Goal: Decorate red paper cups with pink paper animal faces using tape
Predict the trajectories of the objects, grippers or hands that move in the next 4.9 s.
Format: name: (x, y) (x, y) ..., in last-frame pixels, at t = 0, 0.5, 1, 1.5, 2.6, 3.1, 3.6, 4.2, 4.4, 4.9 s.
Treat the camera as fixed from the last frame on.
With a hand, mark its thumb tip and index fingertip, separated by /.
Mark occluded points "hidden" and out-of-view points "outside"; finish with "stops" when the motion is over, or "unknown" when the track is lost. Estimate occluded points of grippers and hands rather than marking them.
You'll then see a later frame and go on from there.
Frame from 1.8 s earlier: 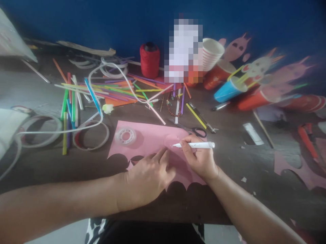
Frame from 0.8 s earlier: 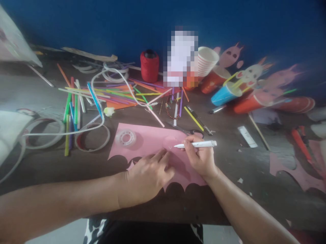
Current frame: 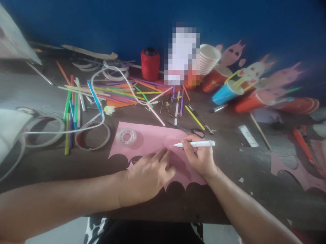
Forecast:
white marker pen: (195, 144) (198, 143) (197, 143) (198, 144) (200, 142) (199, 142) (204, 144) (193, 147) stops
left hand: (165, 172)/(167, 171) (165, 172)/(167, 171) (164, 172)/(167, 171) (166, 172)/(168, 171) (164, 172)/(168, 171) (164, 171)/(168, 170) (167, 173)/(168, 172) (167, 177)/(167, 174) stops
right hand: (183, 142)/(183, 145) (185, 141)/(184, 145) (185, 141)/(184, 145) (186, 141)/(185, 144) (188, 140)/(187, 142) (188, 140)/(187, 141) (193, 141)/(190, 140) (183, 145)/(182, 146) stops

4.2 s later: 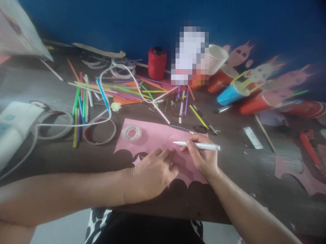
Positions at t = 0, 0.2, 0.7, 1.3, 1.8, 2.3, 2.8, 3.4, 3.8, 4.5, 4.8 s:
white marker pen: (197, 145) (197, 145) (195, 146) (194, 147) (197, 146) (194, 146) (194, 146) (192, 146) (191, 146) (191, 146) (202, 147)
right hand: (187, 143)/(187, 144) (187, 143)/(186, 145) (185, 143)/(185, 146) (184, 143)/(183, 146) (187, 143)/(186, 144) (184, 144)/(184, 145) (184, 143)/(184, 145) (182, 144)/(181, 144) (181, 144)/(181, 145) (180, 144)/(179, 144) (192, 142)/(189, 143)

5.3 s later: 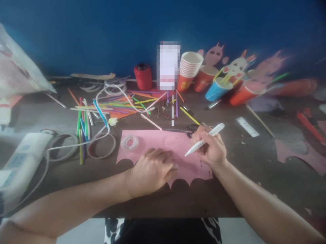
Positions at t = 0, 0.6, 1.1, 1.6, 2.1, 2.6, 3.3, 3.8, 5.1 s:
white marker pen: (204, 140) (195, 147) (189, 148) (186, 147) (185, 147) (223, 133) (216, 134) stops
small white glue tube: (248, 127) (248, 127) (248, 127) (248, 127) (248, 127) (248, 127) (248, 127) (248, 127) (240, 120)
left hand: (177, 171)/(172, 165) (176, 167)/(174, 158) (174, 162)/(166, 163) (172, 162)/(167, 162) (171, 162)/(168, 161) (178, 174)/(173, 157) (176, 181)/(172, 166) (175, 180)/(171, 165) (173, 176)/(170, 165)
right hand: (202, 132)/(200, 142) (190, 142)/(189, 151) (182, 146)/(182, 153) (178, 147)/(180, 152) (176, 147)/(179, 153) (222, 123)/(217, 138) (216, 129)/(219, 125) (209, 127)/(207, 126) (237, 122)/(236, 113)

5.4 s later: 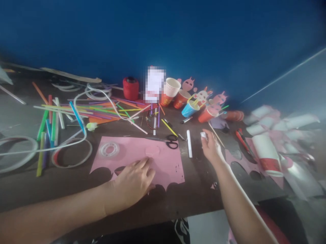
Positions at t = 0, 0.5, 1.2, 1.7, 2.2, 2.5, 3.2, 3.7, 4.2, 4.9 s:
small white glue tube: (204, 136) (179, 158) (156, 147) (148, 148) stops
small pink paper scrap: (114, 176) (114, 176) (114, 176) (114, 176) (114, 176) (114, 176) (121, 179) (123, 181) hidden hidden
left hand: (152, 182)/(150, 173) (153, 187)/(151, 173) (154, 187)/(152, 172) (154, 188)/(150, 174) (156, 189)/(154, 173) (160, 197)/(153, 189) (120, 195)/(122, 169) (116, 193)/(124, 172) (91, 211)/(98, 209) (152, 240)/(163, 217)
right hand: (203, 138)/(203, 130) (175, 159)/(174, 151) (159, 150)/(159, 139) (151, 151)/(148, 141) (165, 168)/(162, 156) (166, 179)/(160, 172) (160, 187)/(156, 178) (119, 197)/(126, 169) (128, 208)/(128, 184) (160, 235)/(159, 243)

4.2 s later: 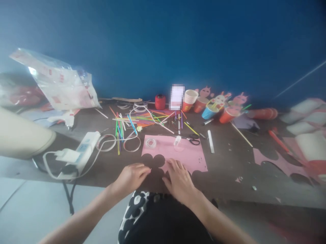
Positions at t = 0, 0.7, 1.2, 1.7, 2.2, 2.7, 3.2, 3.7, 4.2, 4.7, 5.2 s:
left hand: (147, 173)/(150, 174) (184, 196)/(190, 183) (164, 172)/(166, 169) (150, 154)/(151, 147) (154, 149)/(151, 137) (151, 145)/(150, 132) (166, 164)/(167, 148) (164, 164)/(167, 149) (165, 166)/(168, 150) (159, 158)/(162, 146) (120, 144)/(121, 137)
right hand: (167, 177)/(165, 163) (189, 192)/(189, 198) (230, 204)/(219, 192) (220, 181)/(215, 175) (214, 173)/(211, 170) (214, 172)/(211, 170) (213, 170)/(210, 168) (213, 151)/(216, 144) (209, 153)/(209, 147) (197, 168)/(194, 165) (197, 170)/(195, 167)

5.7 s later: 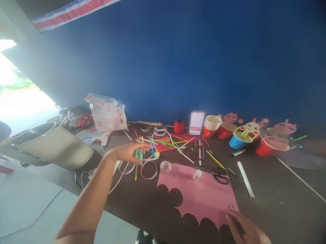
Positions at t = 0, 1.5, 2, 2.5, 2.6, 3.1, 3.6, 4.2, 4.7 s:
white power cable: (152, 147) (110, 150) (107, 150) stops
bunch of colorful straws: (162, 144) (162, 144) (156, 146) (157, 145) (157, 145) (159, 143) (161, 145) (163, 144) (163, 144)
left hand: (143, 160)/(150, 146) (135, 159)/(137, 153) (149, 143)/(145, 144) (147, 135)/(146, 131) (150, 132)/(147, 128) (175, 143)/(177, 142) (172, 138)/(172, 138) (174, 137)/(176, 138) (175, 138)/(176, 138)

